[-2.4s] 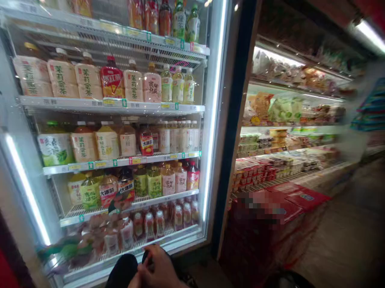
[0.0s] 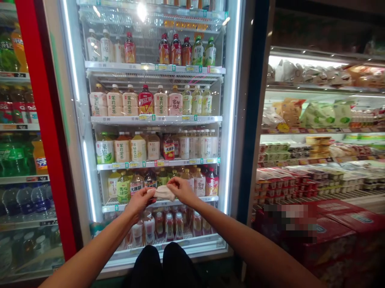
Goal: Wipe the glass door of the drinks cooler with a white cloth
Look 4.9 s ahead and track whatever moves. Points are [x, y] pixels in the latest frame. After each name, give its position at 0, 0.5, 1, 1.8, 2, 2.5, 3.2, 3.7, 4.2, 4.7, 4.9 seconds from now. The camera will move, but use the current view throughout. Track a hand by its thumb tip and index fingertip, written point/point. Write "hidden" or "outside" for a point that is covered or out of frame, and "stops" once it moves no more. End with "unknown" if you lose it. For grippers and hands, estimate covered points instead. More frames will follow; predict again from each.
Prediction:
white cloth: [162, 192] [158, 185] [187, 165] [169, 170] [172, 158] [174, 153] [172, 159] [179, 153] [171, 162] [172, 168] [185, 158]
left hand: [153, 188]/[155, 189] [162, 192]/[160, 191] [152, 188]/[155, 176] [151, 174]/[153, 161] [152, 171]/[154, 159] stops
right hand: [167, 184]/[169, 185] [162, 181]/[155, 195] [184, 157]/[183, 150] [159, 182]/[159, 165] [160, 169]/[162, 154] [165, 164]/[162, 153] [163, 168]/[161, 155] [168, 165]/[168, 152] [164, 170]/[163, 157] [167, 174]/[164, 162] [173, 168]/[176, 155]

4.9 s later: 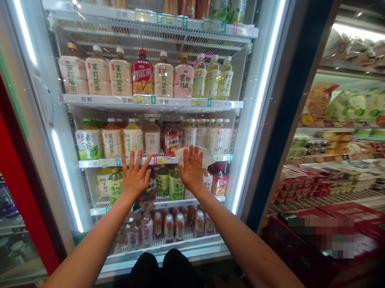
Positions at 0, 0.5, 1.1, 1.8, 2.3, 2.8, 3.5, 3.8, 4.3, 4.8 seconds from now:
white cloth: [194, 157] [179, 167] [162, 149] [133, 160] [148, 142] [166, 145] [210, 149] [228, 149] [191, 155] [148, 155]
right hand: [177, 168]/[182, 153] [172, 175]/[170, 161] [151, 168]/[145, 151] [129, 173]/[117, 157] [137, 161]/[132, 143] [154, 162]/[149, 146] [192, 157]/[197, 142] [209, 156]/[219, 141] [178, 162]/[182, 147] [141, 165]/[136, 148]

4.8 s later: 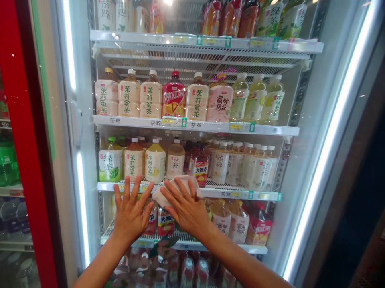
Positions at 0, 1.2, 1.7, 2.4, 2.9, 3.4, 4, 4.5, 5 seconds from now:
white cloth: [176, 190] [234, 180] [265, 189] [255, 181] [226, 153] [193, 130] [216, 101] [235, 133] [293, 125]
left hand: [152, 201]/[153, 184] [180, 201]/[185, 184] [194, 203]/[202, 185] unknown
right hand: [167, 200]/[163, 181] [210, 192]/[218, 175] [237, 195]/[252, 179] [228, 189]/[237, 172] [199, 171]/[203, 149] [178, 152]/[171, 129] [190, 132]/[187, 108] [220, 144]/[220, 121] [257, 144]/[274, 118]

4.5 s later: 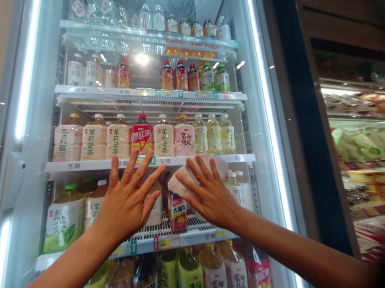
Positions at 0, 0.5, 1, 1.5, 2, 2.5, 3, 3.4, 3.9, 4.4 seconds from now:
white cloth: [198, 174] [244, 162] [262, 165] [214, 222] outside outside [230, 270] [240, 267] [241, 249] [218, 245]
left hand: [160, 192]/[166, 165] [213, 195]/[224, 169] [222, 203]/[234, 177] [180, 269]/[183, 236] outside/[155, 283] outside outside/[176, 281] outside/[197, 279] outside/[197, 276] outside/[167, 274]
right hand: [188, 185]/[182, 163] [222, 180]/[227, 157] [233, 182]/[241, 160] [196, 238]/[197, 214] outside/[176, 272] outside/[192, 271] [212, 284]/[217, 261] [224, 278]/[230, 254] [224, 262]/[231, 240] [202, 259]/[207, 236]

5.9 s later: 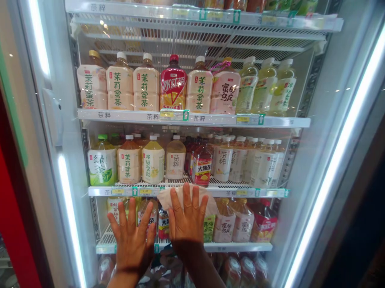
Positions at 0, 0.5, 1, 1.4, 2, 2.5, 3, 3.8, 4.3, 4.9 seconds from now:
white cloth: [187, 200] [224, 201] [254, 205] [288, 200] [288, 220] [262, 210] [220, 192] [176, 169] [184, 164] [236, 175]
right hand: [174, 212]/[174, 194] [206, 209]/[213, 192] [233, 210]/[248, 194] [262, 210]/[284, 195] [264, 221]/[288, 208] [241, 207]/[260, 192] [200, 195]/[211, 176] [156, 184]/[157, 161] [162, 176]/[164, 151] [214, 178]/[227, 158]

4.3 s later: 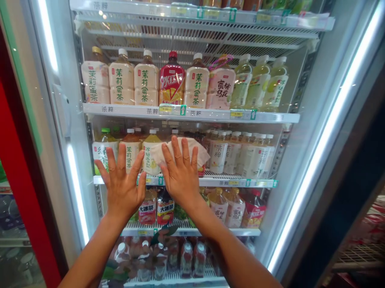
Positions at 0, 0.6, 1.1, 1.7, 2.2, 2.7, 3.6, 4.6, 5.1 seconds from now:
white cloth: [179, 153] [225, 163] [273, 158] [303, 151] [291, 160] [266, 158] [187, 154] [158, 171] [188, 185]
left hand: [143, 172]/[144, 152] [184, 174]/[194, 154] [228, 179]/[245, 160] [245, 186]/[261, 168] [234, 187]/[249, 169] [209, 184]/[219, 166] [151, 181]/[152, 164] [128, 187]/[125, 169] [154, 191]/[156, 173]
right hand: [161, 164]/[162, 141] [206, 167]/[217, 147] [249, 163]/[271, 144] [273, 159]/[302, 141] [262, 169]/[289, 152] [239, 167]/[260, 150] [169, 166]/[175, 146] [142, 182]/[141, 161] [171, 190]/[175, 174]

